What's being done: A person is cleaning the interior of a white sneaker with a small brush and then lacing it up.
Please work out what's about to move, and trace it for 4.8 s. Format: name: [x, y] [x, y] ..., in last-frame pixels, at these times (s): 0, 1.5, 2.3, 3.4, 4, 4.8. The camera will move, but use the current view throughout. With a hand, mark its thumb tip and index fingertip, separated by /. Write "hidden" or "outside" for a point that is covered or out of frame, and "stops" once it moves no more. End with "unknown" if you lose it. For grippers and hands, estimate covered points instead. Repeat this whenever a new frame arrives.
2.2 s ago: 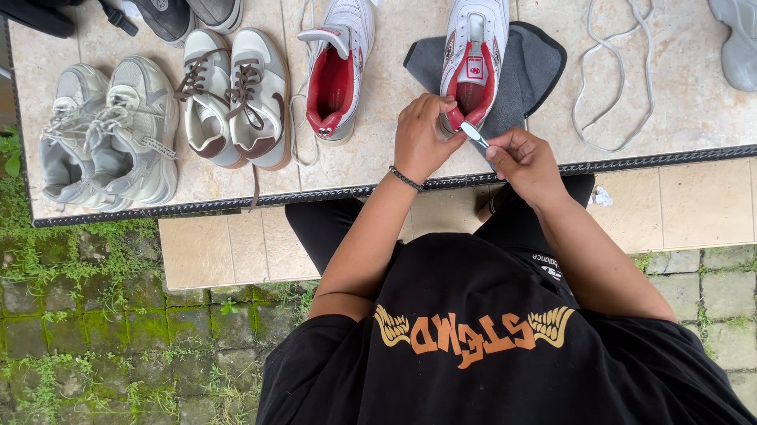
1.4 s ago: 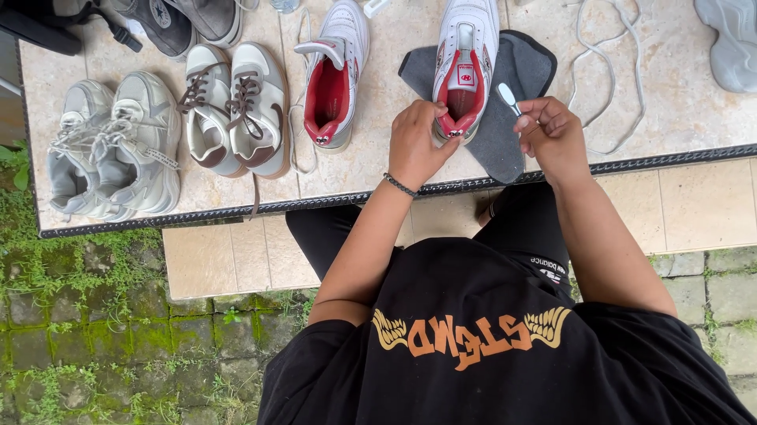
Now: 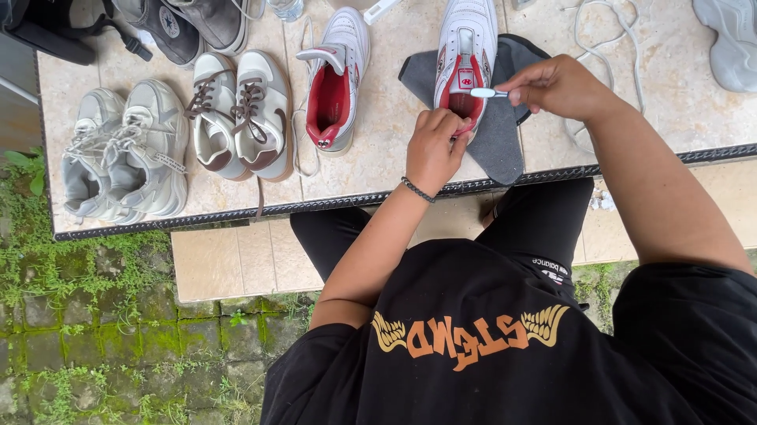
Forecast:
white and dark toothbrush: [511, 94] [518, 78] [514, 106] [487, 93] stops
right hand: [509, 95]/[498, 89] [514, 77]/[506, 70] [514, 105]/[502, 105] [480, 93]/[481, 86] stops

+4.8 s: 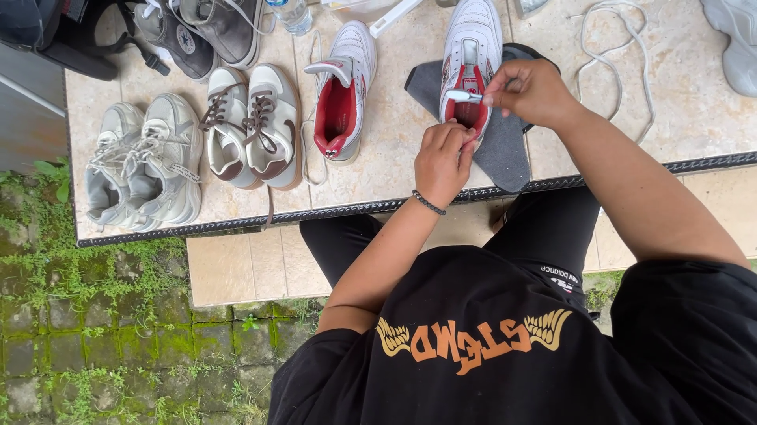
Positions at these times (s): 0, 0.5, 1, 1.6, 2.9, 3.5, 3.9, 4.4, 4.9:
white and dark toothbrush: [490, 100] [489, 101] [496, 67] [502, 78] [541, 90] [523, 117] [518, 112] [504, 121] [515, 120]
left hand: [473, 140]/[473, 136] [474, 141]/[473, 136] [473, 141]/[472, 135] [474, 141]/[472, 137] [471, 141]/[470, 137] [473, 142]/[466, 140] [472, 141]/[466, 140] [472, 142]/[468, 130] [475, 139]/[474, 98]
right hand: [482, 99]/[491, 98] [484, 102]/[491, 98] [492, 66]/[499, 66] [493, 78]/[496, 75] [536, 79]/[536, 67] [528, 120]/[518, 107] [520, 121]/[517, 96] [505, 134]/[502, 107] [516, 130]/[514, 103]

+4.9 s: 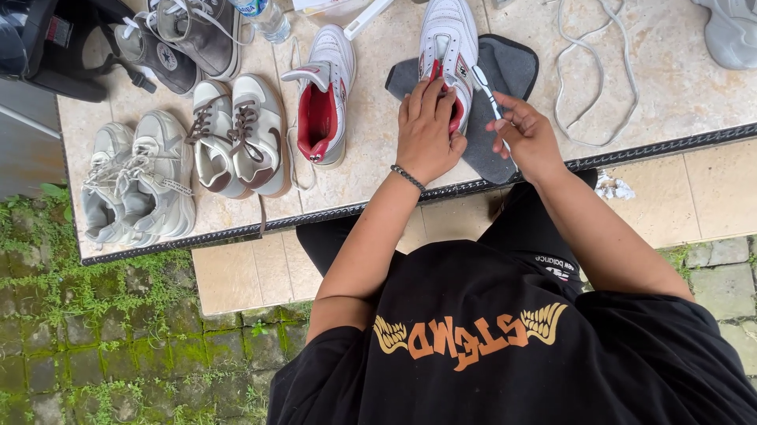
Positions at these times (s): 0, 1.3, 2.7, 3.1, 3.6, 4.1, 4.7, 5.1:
white and dark toothbrush: [497, 113] [480, 99] [477, 91] [475, 57] [458, 64] outside [465, 57] [495, 22]
right hand: [498, 123]/[494, 96] [491, 110]/[473, 87] [478, 102]/[467, 77] [487, 68]/[465, 50] [477, 60]/[448, 65] outside [470, 66]/[450, 54] [511, 40]/[488, 10]

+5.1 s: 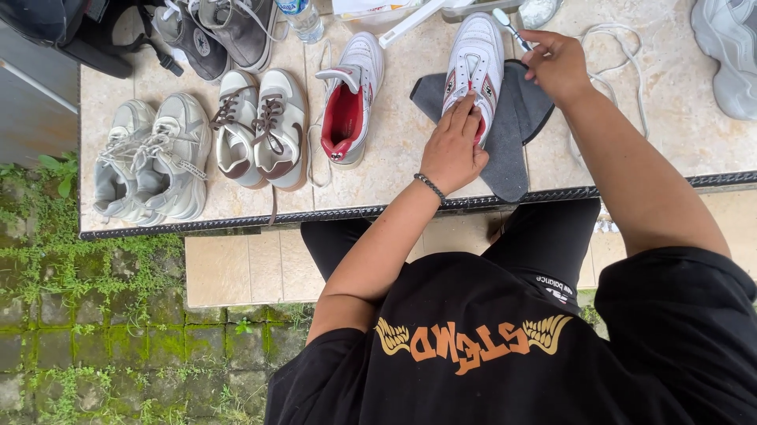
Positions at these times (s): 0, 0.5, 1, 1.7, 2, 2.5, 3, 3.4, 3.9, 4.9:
white sneaker with red lining: [473, 85] [472, 83] [470, 88] [455, 91] [455, 91] [453, 90] [454, 90] [456, 94] [463, 103] [461, 107]
white and dark toothbrush: [525, 46] [514, 84] [559, 102] [599, 44] [566, 50] [552, 65] stops
white shoelace: [613, 77] [613, 77] [613, 77] [613, 77] [613, 77] [605, 80] [607, 92] [618, 94] [575, 99] [447, 112]
left hand: [477, 148]/[479, 110] [478, 148]/[478, 112] [473, 140]/[456, 133] [465, 146]/[449, 151] [464, 146]/[449, 151] [464, 148]/[449, 151] [464, 148]/[449, 151] [468, 148]/[453, 151] [484, 159]/[462, 141] [391, 76]/[412, 63]
right hand: [539, 64]/[519, 34] [516, 90]/[509, 75] [541, 101]/[535, 93] [566, 60]/[567, 40] [547, 62]/[548, 47] [624, 53]/[619, 40] [626, 86]/[625, 79] [616, 74]/[618, 75] unknown

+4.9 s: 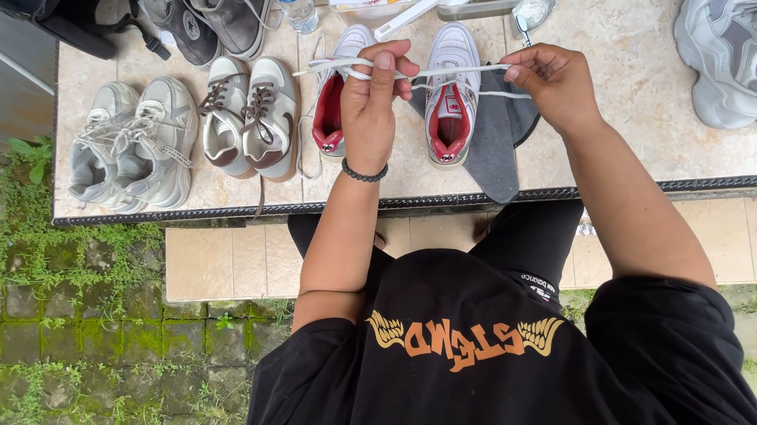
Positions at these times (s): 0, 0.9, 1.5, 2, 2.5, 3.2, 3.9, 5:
white shoelace: [444, 73] [455, 25] [473, 57] [473, 87] [474, 87] [473, 81] stops
left hand: [383, 59]/[405, 48] [351, 43]/[356, 24] [470, 57]/[464, 59] [442, 70]/[449, 66] [447, 72]/[447, 68] [438, 77]/[450, 68] [442, 76]/[451, 69] [444, 75]/[450, 68]
right hand: [506, 70]/[504, 63] [578, 8]/[579, 10] [466, 70]/[469, 48] [478, 58]/[475, 58] [475, 55]/[468, 54] [470, 49]/[462, 56] [465, 53]/[458, 56] [463, 57]/[459, 55]

